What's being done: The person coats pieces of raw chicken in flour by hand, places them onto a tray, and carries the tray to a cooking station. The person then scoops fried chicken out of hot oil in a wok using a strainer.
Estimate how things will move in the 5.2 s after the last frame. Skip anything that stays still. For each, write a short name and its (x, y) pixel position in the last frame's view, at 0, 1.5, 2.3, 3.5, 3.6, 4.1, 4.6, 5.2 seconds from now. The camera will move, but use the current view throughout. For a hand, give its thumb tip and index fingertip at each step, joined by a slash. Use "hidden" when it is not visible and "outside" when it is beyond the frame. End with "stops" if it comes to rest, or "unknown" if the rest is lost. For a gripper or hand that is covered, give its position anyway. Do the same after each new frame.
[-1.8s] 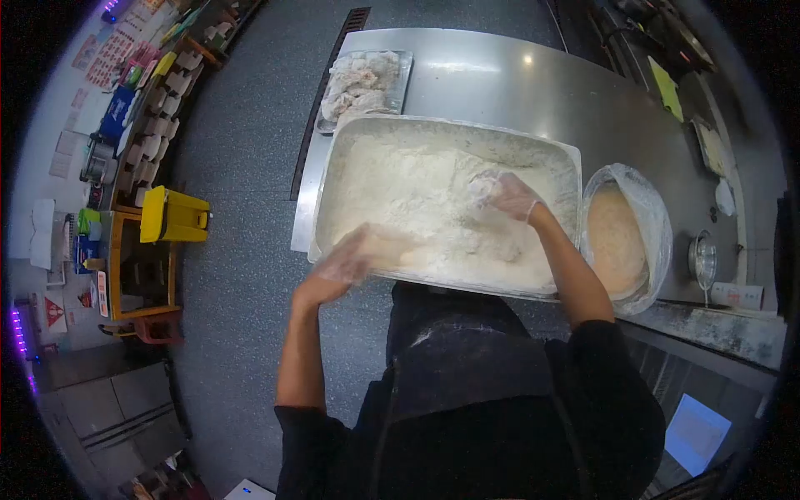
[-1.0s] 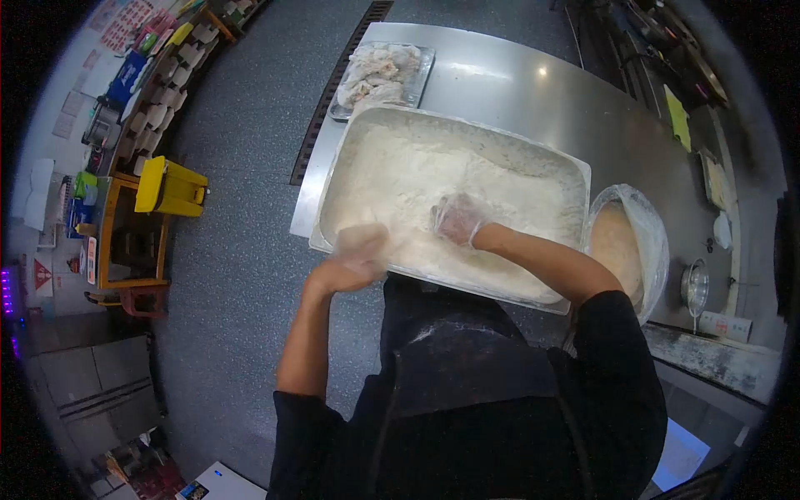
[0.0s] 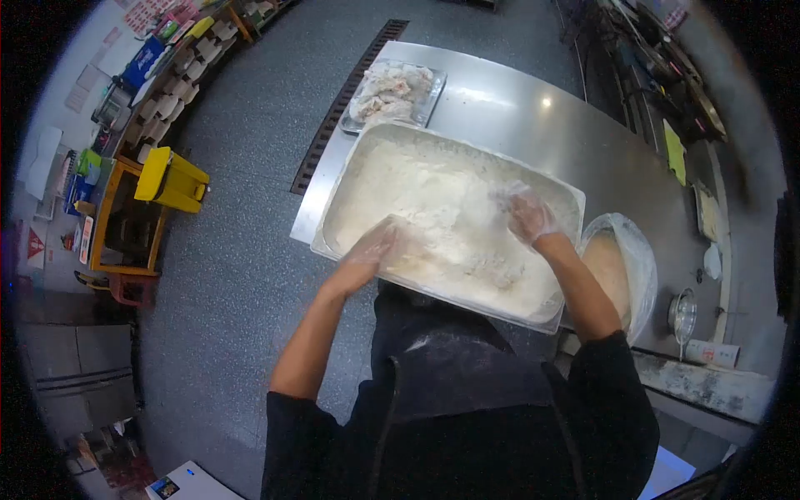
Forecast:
floured chicken piece: (502, 206) (500, 147) (410, 72) (373, 69) (374, 67) hidden hidden hidden
left hand: (400, 239)/(398, 218) (386, 227)/(393, 223) (239, 258)/(247, 258) (259, 262)/(265, 266) (259, 261)/(265, 265) (298, 289)/(300, 293) (302, 292)/(304, 293) (297, 283)/(301, 283)
right hand: (513, 212)/(497, 197) (512, 131)/(498, 118) (424, 76)/(425, 75) (375, 69)/(377, 62) (380, 59)/(380, 46) (480, 259)/(497, 214) (497, 225)/(505, 209) (480, 240)/(501, 223)

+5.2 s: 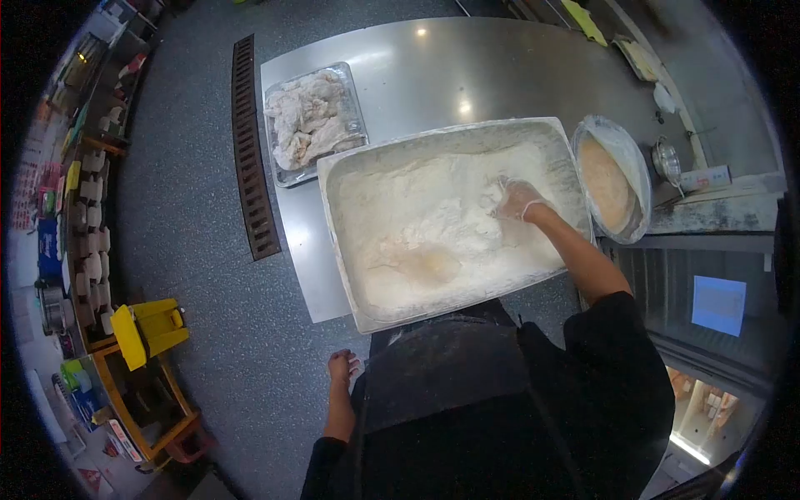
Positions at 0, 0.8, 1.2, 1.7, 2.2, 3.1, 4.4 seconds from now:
floured chicken piece: (496, 200) (481, 197) (455, 194) (493, 188) (524, 169) (502, 186) (328, 131)
left hand: (346, 352)/(347, 349) (321, 348)/(324, 347) (328, 354)/(329, 353) (327, 349)/(328, 347) (330, 349)/(332, 348) (330, 347)/(331, 346) (307, 339)/(308, 340)
right hand: (494, 215)/(500, 186) (483, 183)/(482, 165) (463, 228)/(480, 187) (489, 184)/(497, 167) (519, 173)/(525, 165) (525, 185)/(528, 171) (347, 93)/(352, 83)

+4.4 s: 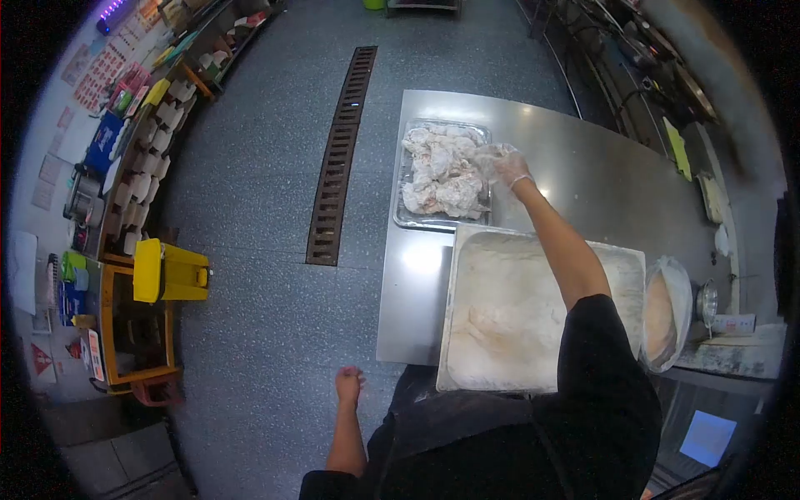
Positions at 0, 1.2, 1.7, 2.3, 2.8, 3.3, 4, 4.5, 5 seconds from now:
floured chicken piece: hidden hidden (604, 338) (574, 306) (586, 277) (605, 322) (574, 212) (468, 111) (463, 134)
left hand: (356, 368)/(356, 370) (535, 383)/(531, 368) (427, 454)/(422, 454) (444, 421)/(436, 419) (443, 439)/(440, 438) (438, 422)/(435, 422) (398, 408)/(394, 407) (366, 401)/(364, 402) (371, 403)/(369, 402)
right hand: (491, 165)/(497, 157) (579, 331)/(587, 298) (604, 328)/(606, 325) (579, 311)/(576, 294) (591, 278)/(595, 271) (611, 319)/(610, 307) (593, 193)/(590, 184) (478, 100)/(482, 97) (467, 127)/(472, 131)

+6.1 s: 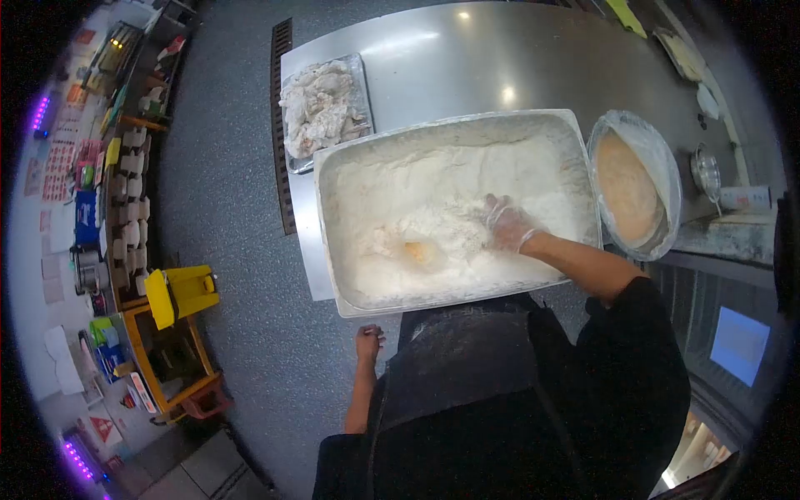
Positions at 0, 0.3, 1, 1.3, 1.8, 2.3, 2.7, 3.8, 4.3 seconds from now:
floured chicken piece: (481, 225) (496, 196) (476, 199) (473, 199) (480, 196) (473, 186) (462, 183) (470, 198) (335, 116)
left hand: (377, 329)/(376, 328) (405, 365)/(404, 366) (405, 364)/(404, 363) (394, 377)/(393, 377) (326, 397)/(332, 398) (303, 358)/(304, 359) (250, 261)/(252, 260) (284, 165)/(283, 168) (270, 153)/(269, 154)
right hand: (485, 248)/(471, 212) (498, 195)/(495, 173) (502, 193)/(502, 181) (532, 176)/(529, 168) (499, 204)/(502, 198) (473, 192)/(489, 183) (473, 177)/(485, 169) (481, 196)/(508, 198) (353, 115)/(369, 100)

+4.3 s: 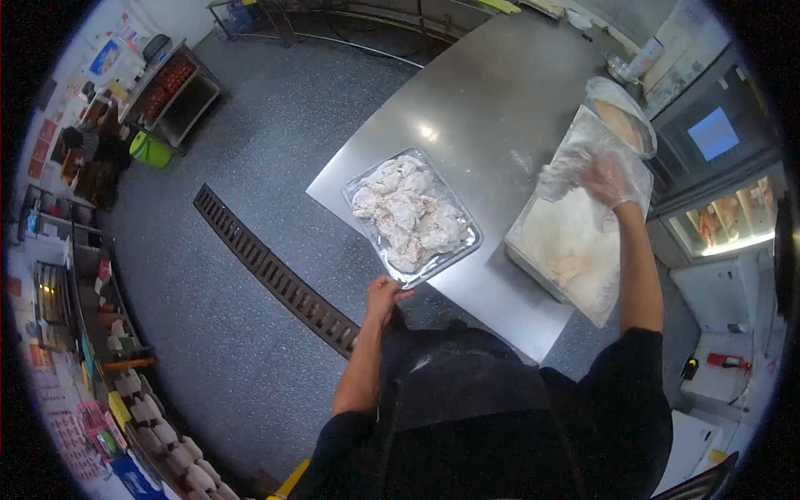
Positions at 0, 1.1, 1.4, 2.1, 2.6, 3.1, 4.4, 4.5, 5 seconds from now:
metal tray of floured chicken: (411, 216) (393, 211) (392, 219) (332, 158) (277, 64) (254, 28) (272, 6) stops
floured chicken piece: (561, 176) (421, 204) hidden hidden hidden hidden hidden hidden hidden
left hand: (398, 283)/(399, 284) (361, 272)/(367, 270) (338, 267)/(355, 261) (274, 192)/(299, 185) (234, 88)/(255, 80) (225, 45)/(239, 42) (246, 11)/(258, 12) stops
right hand: (576, 168)/(572, 154) (419, 212)/(424, 200) (433, 225)/(442, 206) (351, 153)/(361, 145) (290, 46)/(296, 40) (262, 12)/(266, 11) (275, 3)/(283, 1) outside outside

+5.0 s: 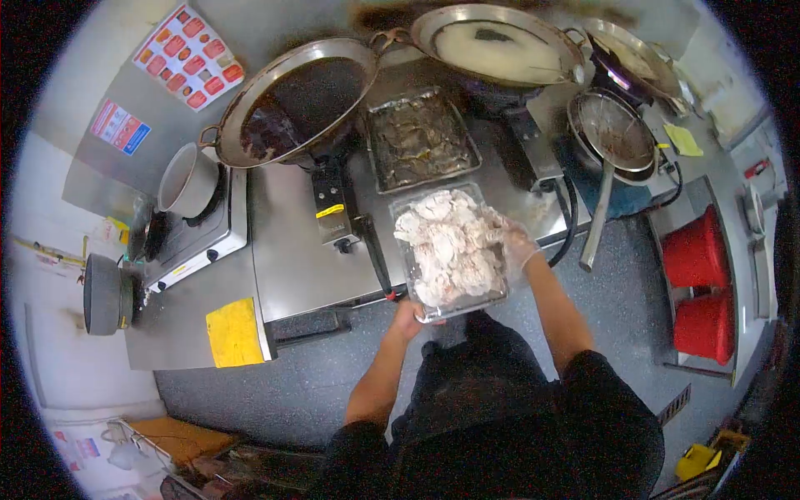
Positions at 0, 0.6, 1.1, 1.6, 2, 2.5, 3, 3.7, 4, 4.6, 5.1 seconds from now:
small metal skimmer: hidden hidden (658, 81) (658, 81) (658, 81) (658, 69) (646, 52) (639, 68) (642, 65) (652, 66) (654, 48)
fried chicken pieces: hidden hidden hidden (636, 53) (636, 53) (636, 53) (636, 53) (630, 47) (641, 47) (660, 51) (659, 50)
left hand: (421, 310)/(436, 288) (444, 341)/(458, 318) (583, 351)/(573, 344) (595, 293)/(601, 287) (503, 211)/(501, 198) (719, 173)/(712, 157) (690, 160)/(688, 168) (685, 165)/(685, 172) (690, 161)/(686, 166) (677, 214)/(674, 208) (690, 165)/(679, 143)
right hand: (495, 236)/(488, 219) (532, 256)/(529, 247) (613, 273)/(578, 256) (679, 339)/(672, 316) (723, 115)/(726, 99) (709, 77)/(706, 73) (686, 51)/(684, 49) (677, 63)/(678, 64) (686, 61)/(687, 62) (700, 68)/(699, 70) (711, 60)/(705, 56)

